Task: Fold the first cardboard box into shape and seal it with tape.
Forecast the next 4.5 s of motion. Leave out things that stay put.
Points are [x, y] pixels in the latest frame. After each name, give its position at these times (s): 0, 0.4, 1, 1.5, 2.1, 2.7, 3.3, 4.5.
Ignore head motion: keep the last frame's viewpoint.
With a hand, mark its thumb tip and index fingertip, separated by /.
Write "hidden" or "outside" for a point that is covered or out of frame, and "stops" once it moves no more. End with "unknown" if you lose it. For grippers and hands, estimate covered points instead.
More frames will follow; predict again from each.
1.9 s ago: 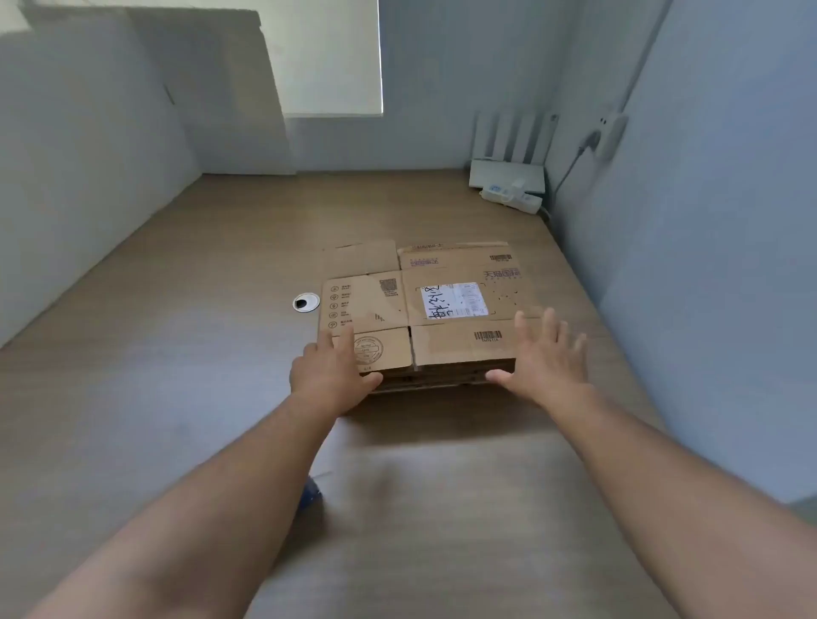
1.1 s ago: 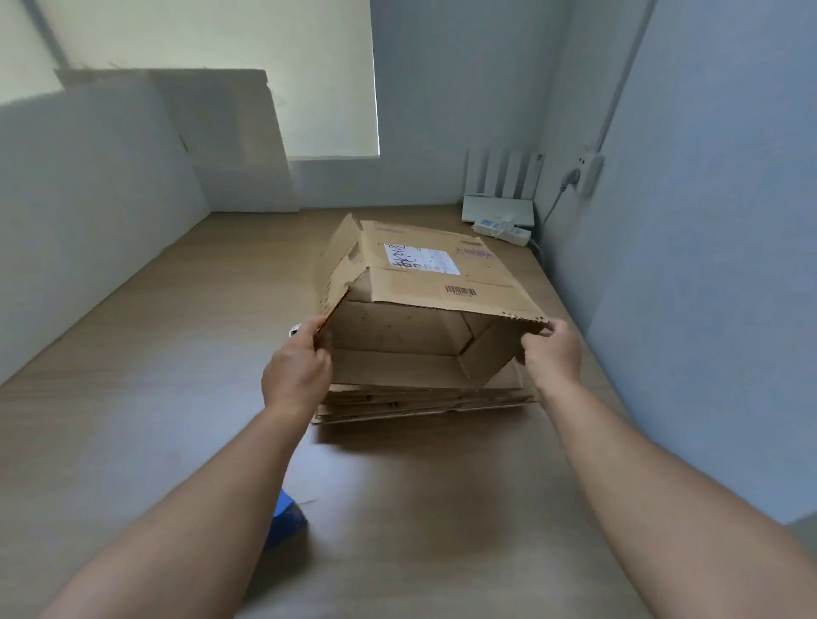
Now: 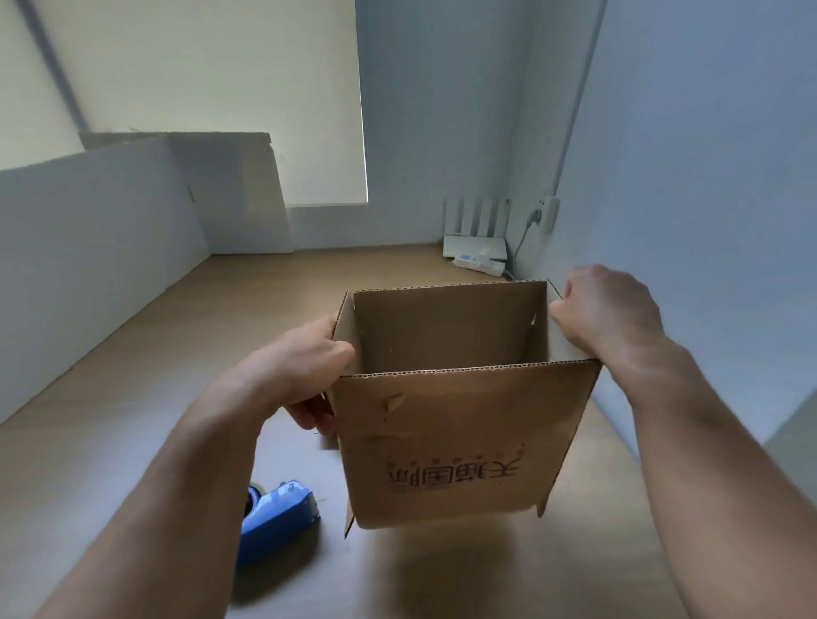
brown cardboard box: [449, 408] [454, 411] [437, 414] [447, 417] [449, 409] [436, 426] [436, 437] [429, 456]
left hand: [333, 353]/[342, 357] [393, 373]/[363, 336] [363, 392]/[371, 367] [368, 408]/[359, 354] [410, 379]/[403, 372] [388, 404]/[365, 394] [388, 427]/[353, 400] [373, 429]/[344, 410]
right hand: [571, 299]/[570, 305] [542, 336]/[545, 337] [515, 378]/[511, 325] [514, 325]/[518, 290] [471, 303]/[505, 302] [473, 399]/[468, 379] [470, 368]/[495, 318] [481, 436]/[482, 406]

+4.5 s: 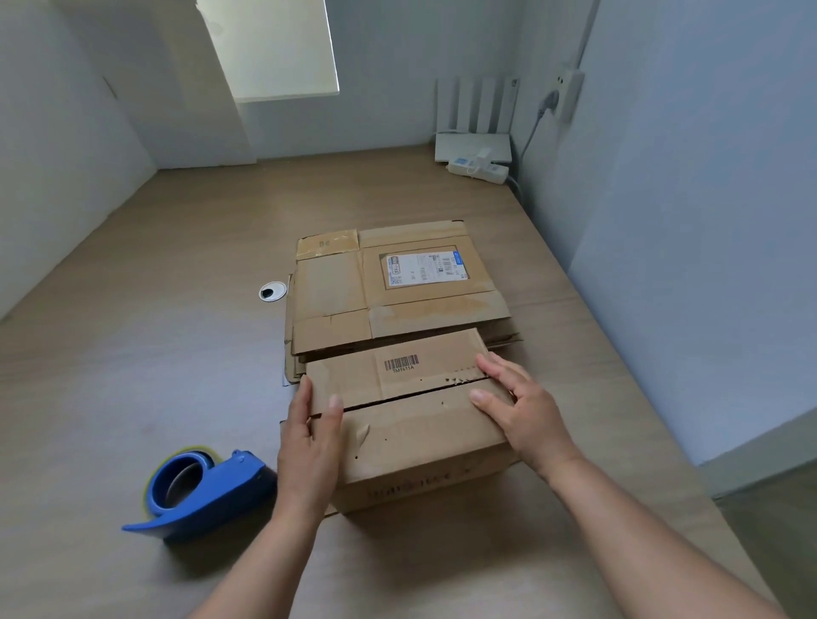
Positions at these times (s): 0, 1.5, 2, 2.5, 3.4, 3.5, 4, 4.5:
brown cardboard box: [408, 421] [413, 426] [456, 423] [446, 438] [418, 444] [420, 444] [405, 440] [417, 439]
blue tape dispenser: [204, 494] [211, 397] [392, 409] [393, 382] [413, 383] [404, 387] [371, 380] [326, 411]
left hand: [338, 395]/[304, 370] [241, 409]/[211, 399] [404, 443]/[379, 392] [410, 414]/[388, 360] [437, 382]/[397, 367] [449, 369]/[393, 370] [407, 366]/[355, 371] [381, 390]/[322, 392]
right hand: [471, 394]/[474, 357] [468, 397]/[463, 363] [469, 393]/[467, 362] [470, 393]/[469, 360] [478, 363]/[481, 382] [481, 357]/[484, 379] [473, 359]/[469, 373] [488, 370]/[483, 382]

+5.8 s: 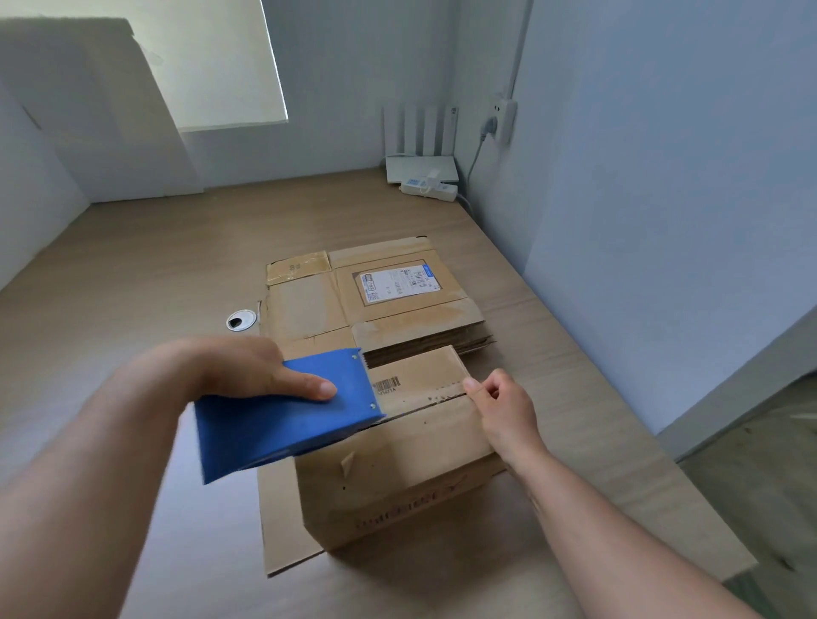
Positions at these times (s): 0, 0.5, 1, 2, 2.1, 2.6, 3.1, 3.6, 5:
brown cardboard box: [398, 440] [390, 440] [392, 437] [401, 440] [400, 435] [398, 435] [412, 500] [467, 487] [409, 454]
blue tape dispenser: [287, 419] [160, 486] [234, 437] [206, 506] [206, 506] [206, 506] [206, 506] [206, 506] [218, 483]
left hand: [349, 388]/[280, 410] [213, 457]/[158, 480] [238, 445]/[213, 453] [344, 400]/[283, 434] [368, 398]/[275, 437] [288, 428]/[300, 450] outside/[306, 520] [530, 576]/[366, 505] [234, 510]/[204, 514]
right hand: [468, 375]/[482, 399] [467, 375]/[480, 401] [467, 376]/[479, 400] [458, 372]/[474, 395] [421, 382]/[473, 380] [450, 369]/[471, 387] [427, 371]/[454, 385] [453, 468]/[436, 419] [453, 498]/[432, 427]

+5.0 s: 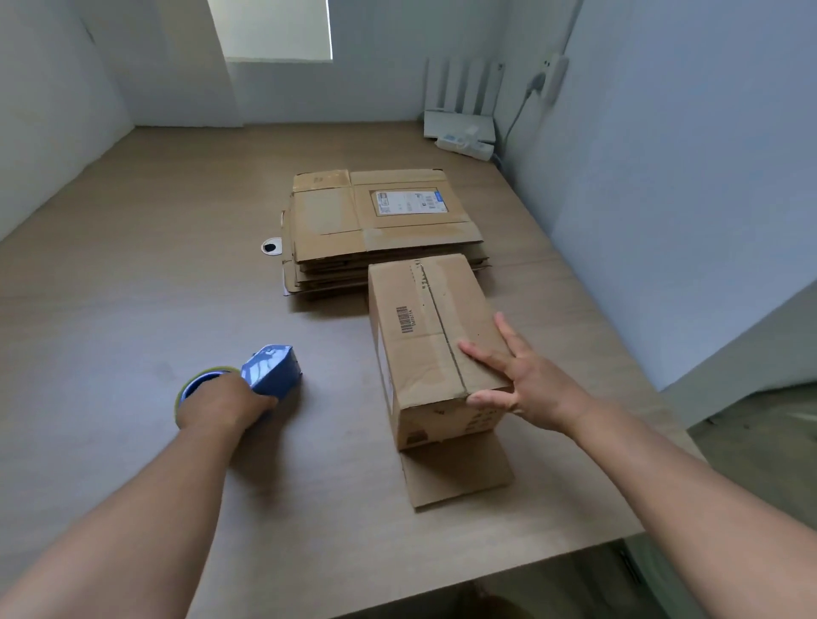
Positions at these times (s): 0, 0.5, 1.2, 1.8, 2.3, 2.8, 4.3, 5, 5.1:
brown cardboard box: [434, 357] [448, 352] [487, 340] [487, 340] [487, 340] [487, 340] [462, 348] [468, 348] [470, 347]
blue tape dispenser: [253, 376] [378, 370] [424, 382] [430, 386] [406, 418] [389, 412] [331, 395] [347, 430] [347, 430]
left hand: [267, 398]/[241, 398] [388, 397]/[373, 378] [417, 405]/[410, 385] [441, 379]/[377, 386] [425, 408]/[360, 418] [407, 393]/[363, 405] [319, 406]/[294, 415] [457, 375]/[377, 357] [447, 376]/[373, 359]
right hand: [469, 402]/[456, 341] [466, 401]/[458, 338] [485, 347]/[482, 341] [534, 343]/[533, 351] [548, 360]/[546, 370] [520, 386]/[530, 388] [507, 364]/[524, 385] [484, 368]/[507, 362] [460, 376]/[510, 371]

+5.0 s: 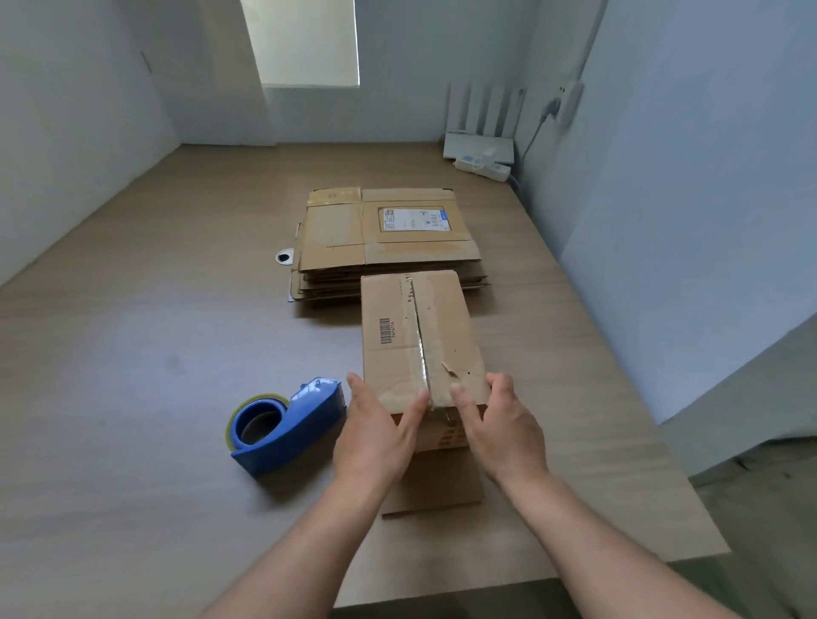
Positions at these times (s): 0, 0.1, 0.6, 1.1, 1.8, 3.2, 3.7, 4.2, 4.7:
brown cardboard box: [421, 360] [423, 359] [426, 359] [432, 359] [432, 364] [424, 358] [443, 355] [522, 396] [525, 360]
left hand: [426, 387]/[357, 365] [419, 387]/[353, 367] [417, 386]/[356, 362] [405, 383]/[363, 344] [385, 422]/[390, 373] [374, 398]/[360, 396] [421, 410]/[407, 385] [465, 348]/[428, 322] [506, 380]/[432, 365]
right hand: [454, 382]/[483, 378] [429, 388]/[483, 388] [435, 394]/[483, 380] [445, 397]/[481, 353] [481, 396]/[469, 349] [478, 397]/[475, 383] [440, 372]/[485, 320] [575, 409]/[556, 335] [564, 354]/[590, 368]

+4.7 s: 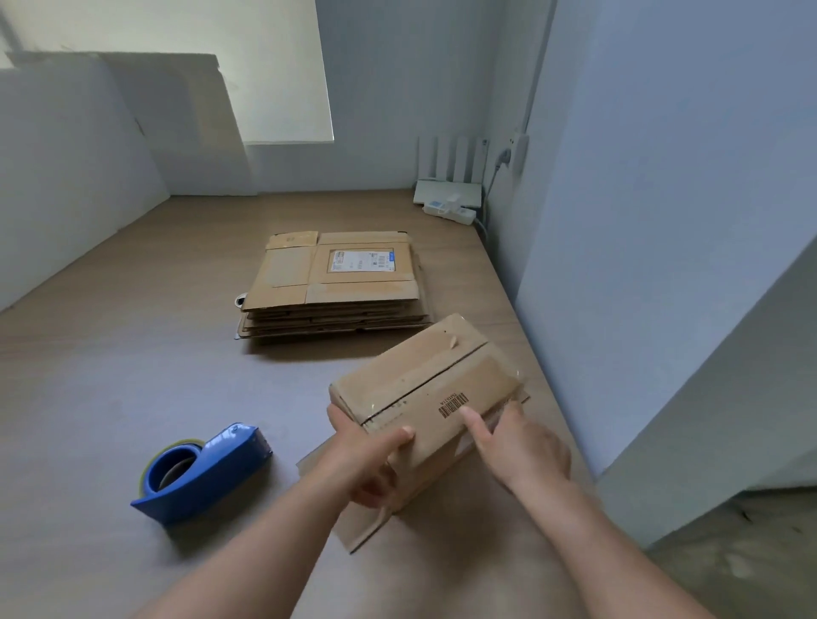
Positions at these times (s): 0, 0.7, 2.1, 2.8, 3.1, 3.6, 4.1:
brown cardboard box: [428, 408] [361, 399] stops
blue tape dispenser: [204, 473] [204, 473] [253, 422] [201, 456] [217, 455] [223, 462] [210, 449]
left hand: [407, 429]/[344, 413] [332, 421]/[310, 400] [235, 447]/[260, 421] [203, 454]/[207, 459] [237, 451]/[222, 451] [249, 451]/[232, 453] [222, 446]/[217, 448]
right hand: [466, 402]/[502, 416] [371, 382]/[408, 345] [310, 383]/[301, 384] [432, 403]/[422, 416] [439, 413]/[429, 426] [429, 440]/[441, 443] [402, 412]/[425, 393]

